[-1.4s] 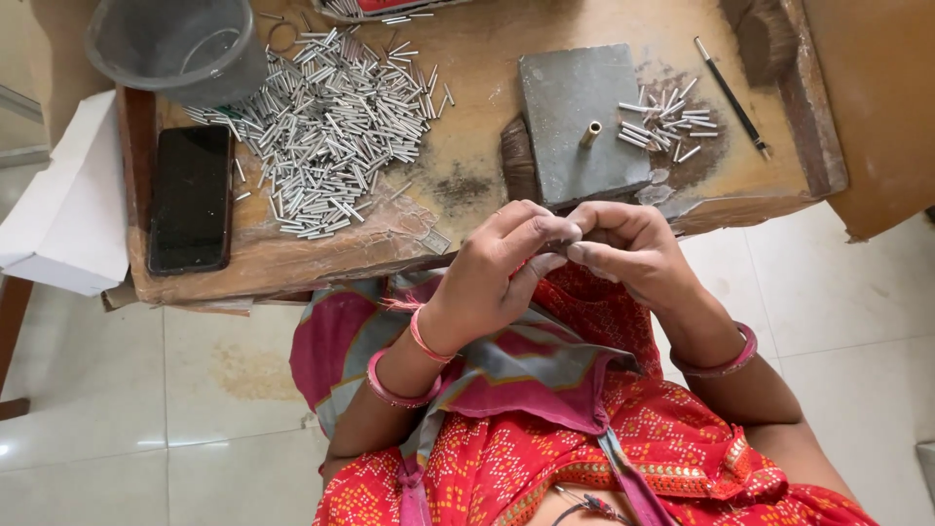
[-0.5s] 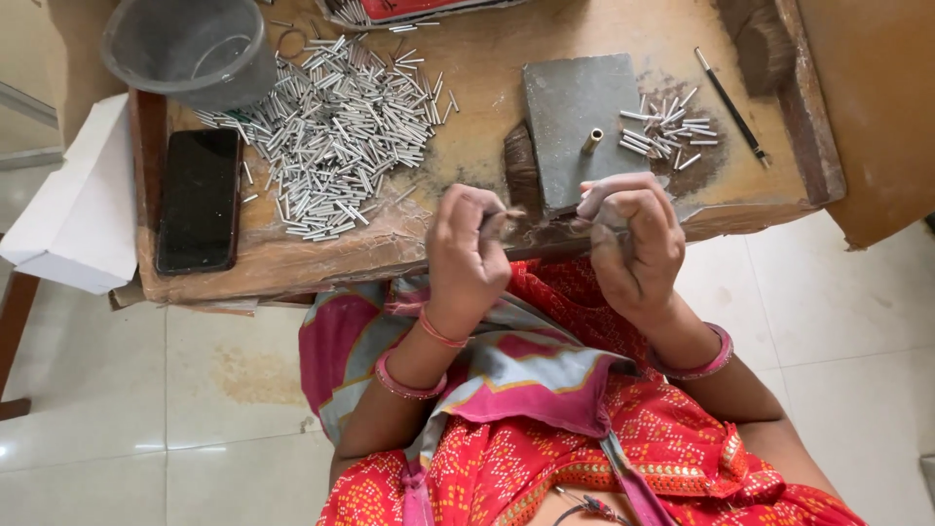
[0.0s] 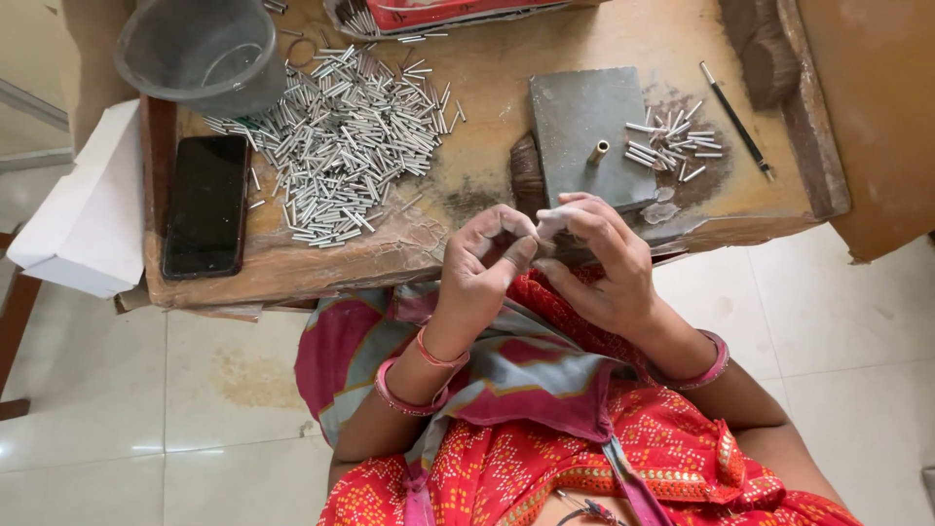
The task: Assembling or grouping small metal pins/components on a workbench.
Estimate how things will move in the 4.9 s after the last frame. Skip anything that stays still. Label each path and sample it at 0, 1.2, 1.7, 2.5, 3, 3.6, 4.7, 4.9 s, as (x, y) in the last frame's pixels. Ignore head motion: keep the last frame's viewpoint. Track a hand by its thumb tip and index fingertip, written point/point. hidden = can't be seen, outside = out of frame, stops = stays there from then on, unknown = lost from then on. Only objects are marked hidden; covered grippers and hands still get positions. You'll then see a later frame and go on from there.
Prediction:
short brass tube: (598, 152) (598, 150) (596, 175) (592, 173) (592, 168) (602, 167) stops
left hand: (530, 239)/(527, 239) (604, 159)/(598, 143) (595, 184)/(589, 171) (595, 182)/(589, 173) (593, 185)/(590, 168) (595, 222)/(587, 220) (559, 216)/(567, 204) (586, 223)/(591, 211)
right hand: (537, 256)/(548, 219) (632, 194)/(635, 191) (617, 161)/(615, 152) (608, 189)/(607, 150) (607, 154)/(615, 149) (609, 233)/(619, 208) (588, 234)/(595, 223) (613, 230)/(607, 224)

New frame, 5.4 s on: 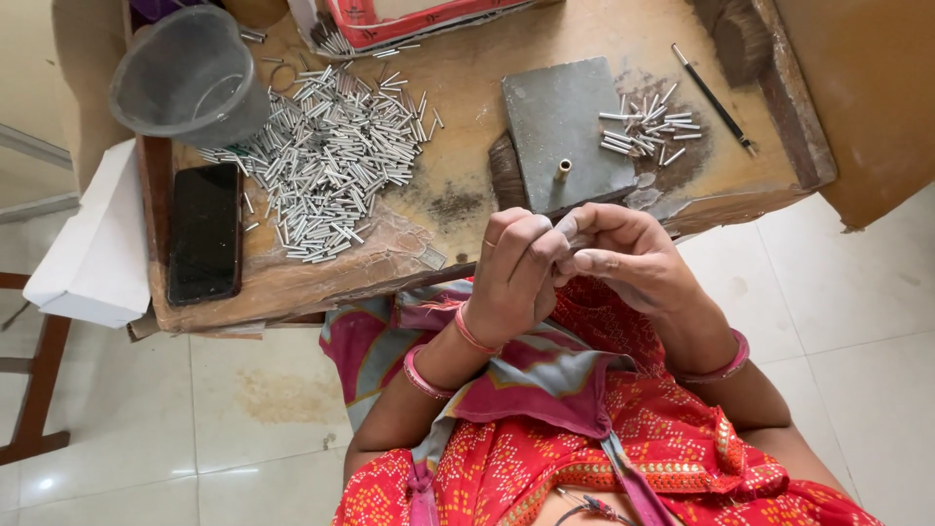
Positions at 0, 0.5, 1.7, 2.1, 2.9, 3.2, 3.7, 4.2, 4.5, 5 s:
small silver pin: hidden (566, 236) (575, 242) (581, 244) (582, 246) (579, 251) (580, 252) (579, 254) (552, 237) hidden
left hand: (561, 252)/(563, 235) (557, 246)/(555, 241) (568, 249)/(556, 244) (572, 249)/(565, 248) (572, 253)/(563, 249) (574, 253)/(563, 253) (569, 254)/(563, 258) (574, 260)/(555, 259) (551, 242)/(536, 247) (503, 166)/(494, 132)
right hand: (586, 247)/(571, 231) (596, 248)/(597, 243) (588, 256)/(591, 211) (592, 250)/(598, 225) (591, 248)/(605, 235) (584, 253)/(596, 246) (588, 252)/(600, 242) (585, 256)/(596, 246) (562, 253)/(566, 239) (619, 151)/(649, 134)

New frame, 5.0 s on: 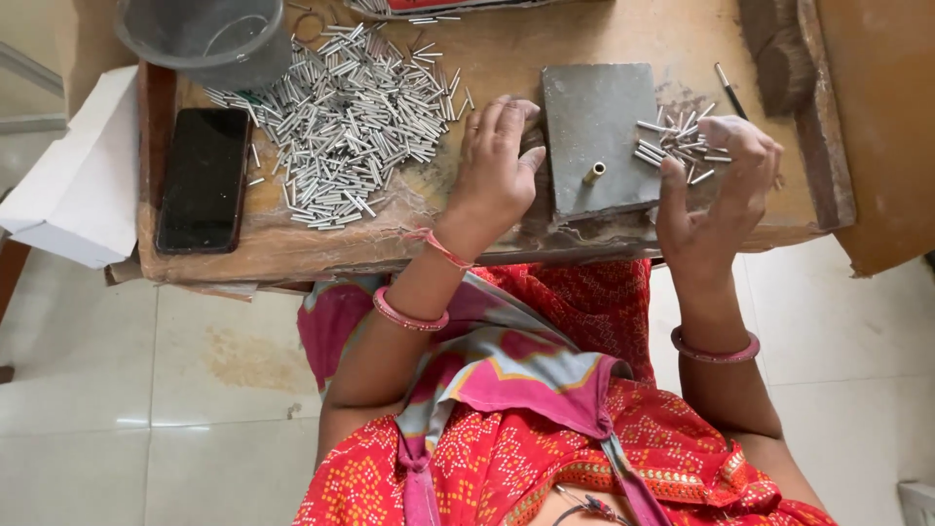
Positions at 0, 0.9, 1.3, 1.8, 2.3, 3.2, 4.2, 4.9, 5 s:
short brass tube: (593, 174) (612, 131) (609, 124) stops
left hand: (538, 148)/(535, 112) (542, 107)/(548, 105) (489, 102)/(526, 95) (492, 107)/(531, 99) (519, 155)/(518, 149) (546, 189)/(546, 160) (552, 198)/(556, 193) (540, 204)/(535, 201) (548, 209)/(545, 207)
right hand: (667, 146)/(700, 131) (603, 138)/(613, 120) (542, 225)/(543, 206) (541, 202)/(535, 189) (539, 188)/(536, 167) (581, 179)/(596, 162) (590, 206)/(596, 196) (562, 221)/(569, 180) (560, 223)/(572, 200)

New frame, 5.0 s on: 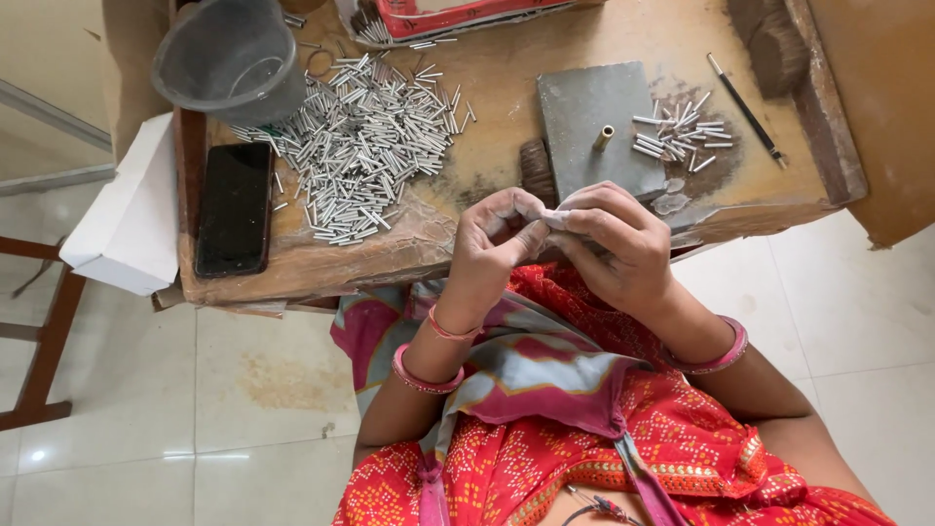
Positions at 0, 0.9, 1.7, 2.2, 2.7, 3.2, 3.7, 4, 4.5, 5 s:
small silver pin: hidden (479, 109) (517, 132) stops
left hand: (545, 224)/(542, 222) (462, 146)/(468, 143) (576, 224)/(583, 213) (589, 245)/(597, 228) (591, 246)/(580, 235) (591, 244)/(579, 237) (591, 248)/(580, 242) (597, 248)/(586, 241) stops
right hand: (556, 237)/(564, 214) (586, 222)/(591, 212) (601, 217)/(590, 215) (613, 249)/(595, 228) (632, 240)/(630, 235) (619, 239)/(621, 233) (613, 248)/(613, 221) (622, 245)/(623, 229) (622, 243)/(621, 224) (627, 242)/(640, 233)

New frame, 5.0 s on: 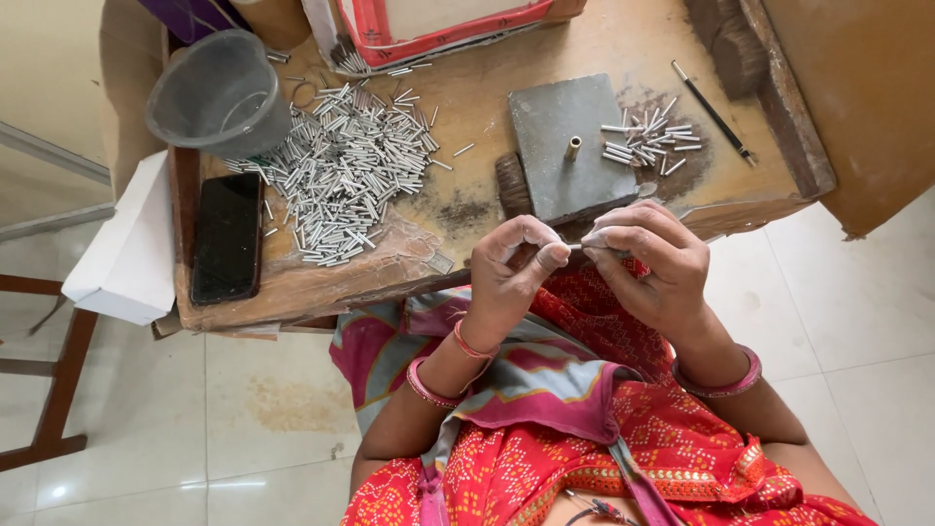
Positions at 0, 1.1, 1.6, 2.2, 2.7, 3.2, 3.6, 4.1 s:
small silver pin: (574, 247) (576, 234) (581, 265) hidden hidden hidden hidden hidden
left hand: (563, 248)/(557, 249) (568, 242)/(566, 238) (575, 253)/(578, 246) (567, 252)/(569, 245) (507, 255)/(506, 248) (518, 285)/(517, 270) (501, 271)/(500, 257) (505, 257)/(499, 226)
right hand: (591, 246)/(601, 237) (584, 237)/(594, 220) (590, 239)/(597, 230) (590, 249)/(593, 227) (593, 240)/(596, 235) (535, 249)/(534, 242) (521, 243)/(516, 226) (528, 259)/(525, 248)

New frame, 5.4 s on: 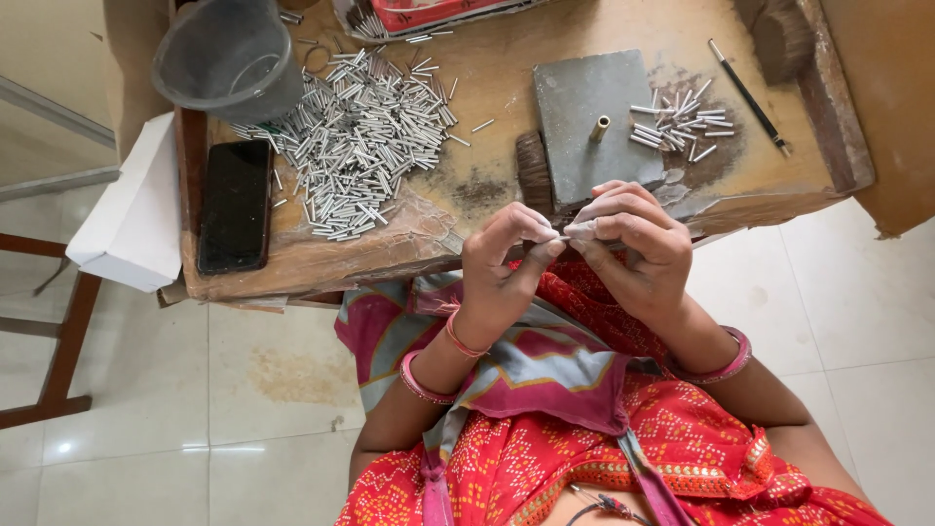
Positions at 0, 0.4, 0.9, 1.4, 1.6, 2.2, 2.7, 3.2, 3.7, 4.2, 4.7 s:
small silver pin: (564, 238) (581, 192) (581, 186) hidden hidden hidden hidden hidden hidden hidden hidden
left hand: (560, 243)/(547, 241) (577, 218)/(563, 188) (554, 164)/(525, 110) (482, 130)/(521, 107) (474, 135)/(513, 106) (519, 189)/(518, 162) (539, 197)/(536, 160) (564, 213)/(556, 208) (511, 137)/(510, 110) (479, 181)/(484, 167) (573, 211)/(573, 199)
right hand: (571, 243)/(577, 234) (595, 193)/(604, 191) (576, 201)/(583, 191) (537, 199)/(535, 188) (538, 192)/(534, 182) (538, 190)/(538, 173) (577, 194)/(574, 190) (578, 223)/(588, 197) (588, 209)/(598, 200) (584, 204)/(592, 198) (601, 201)/(588, 204)

